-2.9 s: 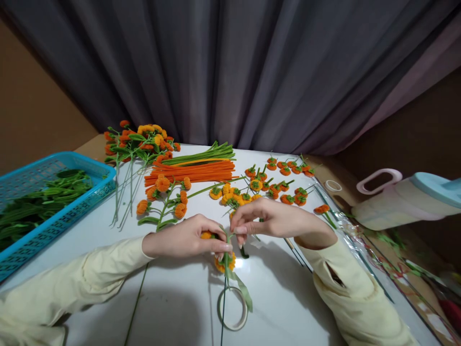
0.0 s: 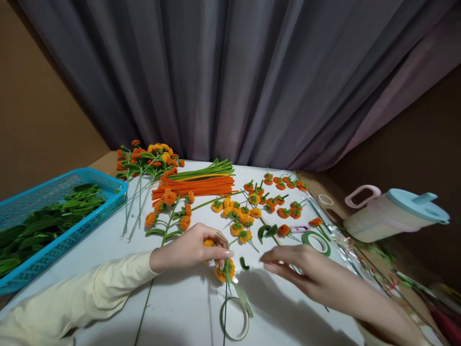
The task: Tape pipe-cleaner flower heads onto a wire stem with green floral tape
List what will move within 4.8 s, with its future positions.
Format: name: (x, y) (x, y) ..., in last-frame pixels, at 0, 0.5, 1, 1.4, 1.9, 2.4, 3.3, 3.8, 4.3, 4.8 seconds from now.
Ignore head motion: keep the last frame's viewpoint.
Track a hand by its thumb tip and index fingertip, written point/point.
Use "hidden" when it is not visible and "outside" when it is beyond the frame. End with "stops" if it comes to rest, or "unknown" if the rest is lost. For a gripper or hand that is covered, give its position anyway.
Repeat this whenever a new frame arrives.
green wire stem with yellow flower and leaf: (227, 281) (225, 283) (224, 283) (222, 284) (222, 291) (221, 291) (221, 291) (220, 292) (220, 290) (220, 302)
light green floral tape roll: (234, 318) (234, 318) (234, 318) (234, 318) (234, 318) (234, 318) (234, 318) (266, 286) (204, 315) (198, 320)
yellow pipe-cleaner flower head: (225, 271) (217, 270) (225, 263) (211, 276) (228, 278) (236, 257) hidden hidden hidden hidden
left hand: (235, 254)/(226, 263) (233, 257)/(227, 262) (232, 256)/(225, 264) (233, 257)/(225, 261) (234, 259)/(227, 262) (233, 261)/(225, 266) (230, 263)/(222, 266) (230, 262)/(220, 264) (234, 262)/(219, 262) (232, 268)/(221, 269)

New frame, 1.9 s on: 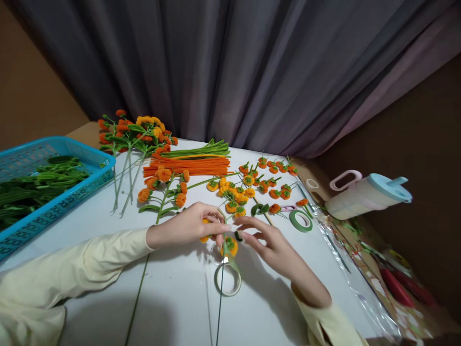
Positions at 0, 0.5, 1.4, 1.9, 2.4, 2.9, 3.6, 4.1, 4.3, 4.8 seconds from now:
green wire stem with yellow flower and leaf: (223, 258) (223, 257) (223, 258) (221, 259) (222, 257) (223, 266) (225, 271) stops
light green floral tape roll: (228, 279) (228, 279) (228, 279) (260, 254) (207, 278) (198, 284) (244, 273) (275, 254) (283, 258) (250, 296)
yellow pipe-cleaner flower head: (229, 247) (235, 230) hidden hidden hidden hidden hidden hidden hidden hidden
left hand: (235, 230)/(227, 233) (234, 232)/(226, 237) (231, 233)/(223, 237) (231, 232)/(220, 235) (235, 233)/(220, 233) (235, 236)/(222, 239) (238, 241)/(227, 243) (236, 243)/(220, 247) stops
right hand: (239, 237)/(231, 227) (235, 239)/(233, 234) (247, 240)/(243, 242) (273, 259)/(271, 246) (196, 317)/(180, 292) (221, 274)/(216, 267) (247, 260)/(239, 259) (281, 248)/(274, 243) (279, 255)/(271, 238) (268, 292)/(251, 270)

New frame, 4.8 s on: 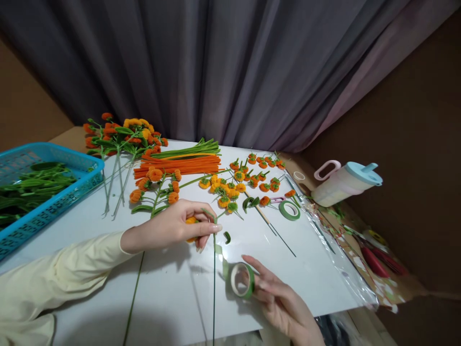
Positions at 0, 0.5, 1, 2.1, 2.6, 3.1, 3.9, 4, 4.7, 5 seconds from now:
green wire stem with yellow flower and leaf: (215, 256) (215, 256) (215, 257) (215, 254) (214, 249) (214, 249) (221, 226) stops
light green floral tape roll: (242, 280) (240, 244) (251, 276) (251, 250) (283, 264) (249, 261) (205, 257) stops
left hand: (224, 229)/(212, 234) (225, 227)/(213, 233) (225, 228)/(213, 234) (225, 228)/(212, 233) (224, 225)/(212, 229) (223, 222)/(212, 226) (228, 215)/(223, 219) (226, 213)/(222, 218) (225, 213)/(223, 218) (226, 216)/(225, 221)
right hand: (258, 274)/(243, 257) (245, 262)/(243, 248) (255, 249)/(253, 265) (261, 247)/(254, 235) (284, 273)/(279, 258) unknown

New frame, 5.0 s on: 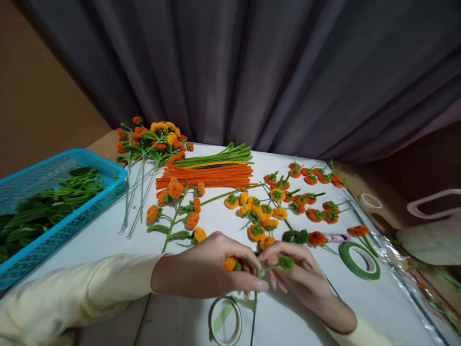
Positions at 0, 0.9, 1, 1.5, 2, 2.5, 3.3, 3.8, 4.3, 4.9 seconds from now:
green wire stem with yellow flower and leaf: (256, 296) (253, 298) (252, 299) (249, 305) (253, 311) (250, 313) (249, 332) (248, 340) (246, 343) (248, 345)
light green floral tape roll: (225, 321) (225, 321) (225, 321) (225, 321) (225, 321) (225, 321) (234, 301) (285, 308) (310, 318) (312, 316)
left hand: (265, 286)/(260, 287) (266, 281)/(254, 284) (265, 276)/(253, 284) (264, 273)/(253, 294) (267, 273)/(252, 287) (264, 279)/(251, 291) (266, 294)/(250, 297) (265, 302)/(249, 306) (264, 301)/(247, 308) (266, 298)/(248, 305)
right hand: (271, 261)/(261, 265) (204, 179)/(198, 179) (228, 160)/(219, 160) (272, 293)/(261, 289) (246, 311)/(258, 305) (241, 321)/(261, 310) (246, 333)/(235, 312) (281, 321)/(281, 308) (305, 303)/(297, 296) (315, 332)/(310, 292)

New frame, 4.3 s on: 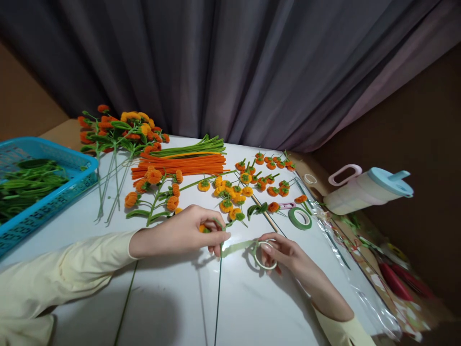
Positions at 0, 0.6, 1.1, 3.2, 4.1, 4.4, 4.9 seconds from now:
green wire stem with yellow flower and leaf: (220, 263) (221, 263) (221, 263) (224, 252) (220, 244) stops
light green floral tape roll: (266, 254) (268, 255) (271, 255) (262, 264) stops
yellow pipe-cleaner flower head: (245, 178) (245, 178) (245, 178) (248, 175) (233, 156) (269, 184) (256, 213)
left hand: (232, 237)/(221, 245) (233, 234)/(221, 243) (233, 236)/(221, 244) (235, 232)/(224, 238) (232, 227)/(223, 234) (231, 224)/(224, 233) (231, 219)/(222, 233)
right hand: (262, 243)/(258, 244) (269, 263)/(267, 240) (273, 261)/(264, 240) (249, 183)/(240, 185) (232, 161)/(234, 163) (249, 197)/(257, 200) (246, 225)/(234, 208)

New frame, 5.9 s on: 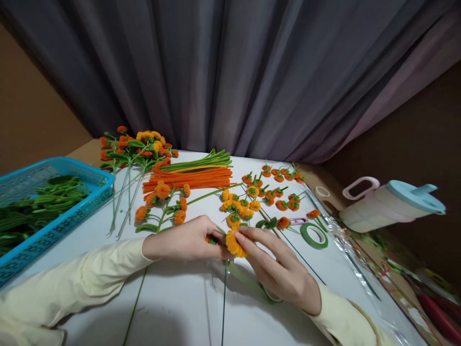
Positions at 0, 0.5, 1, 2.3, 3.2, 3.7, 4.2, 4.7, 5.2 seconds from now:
green wire stem with yellow flower and leaf: (225, 273) (225, 273) (226, 272) (227, 282) (226, 292) (225, 290) (211, 286) (212, 287) (225, 294)
yellow pipe-cleaner flower head: (236, 243) (235, 243) (245, 234) (249, 239) stops
left hand: (232, 256)/(226, 265) (233, 257)/(228, 267) (239, 247)/(225, 263) (235, 258)/(215, 271) (240, 275)/(239, 287) (223, 232)/(220, 242) (214, 266)/(211, 285) (216, 264)/(199, 278) (226, 278)/(237, 278)
right hand: (252, 253)/(237, 237) (254, 253)/(237, 237) (254, 239)/(243, 229) (223, 275)/(232, 287) (228, 310)/(225, 298) (217, 296)/(214, 324) (207, 283)/(217, 315) (204, 296)/(215, 301) (224, 304)/(224, 307)

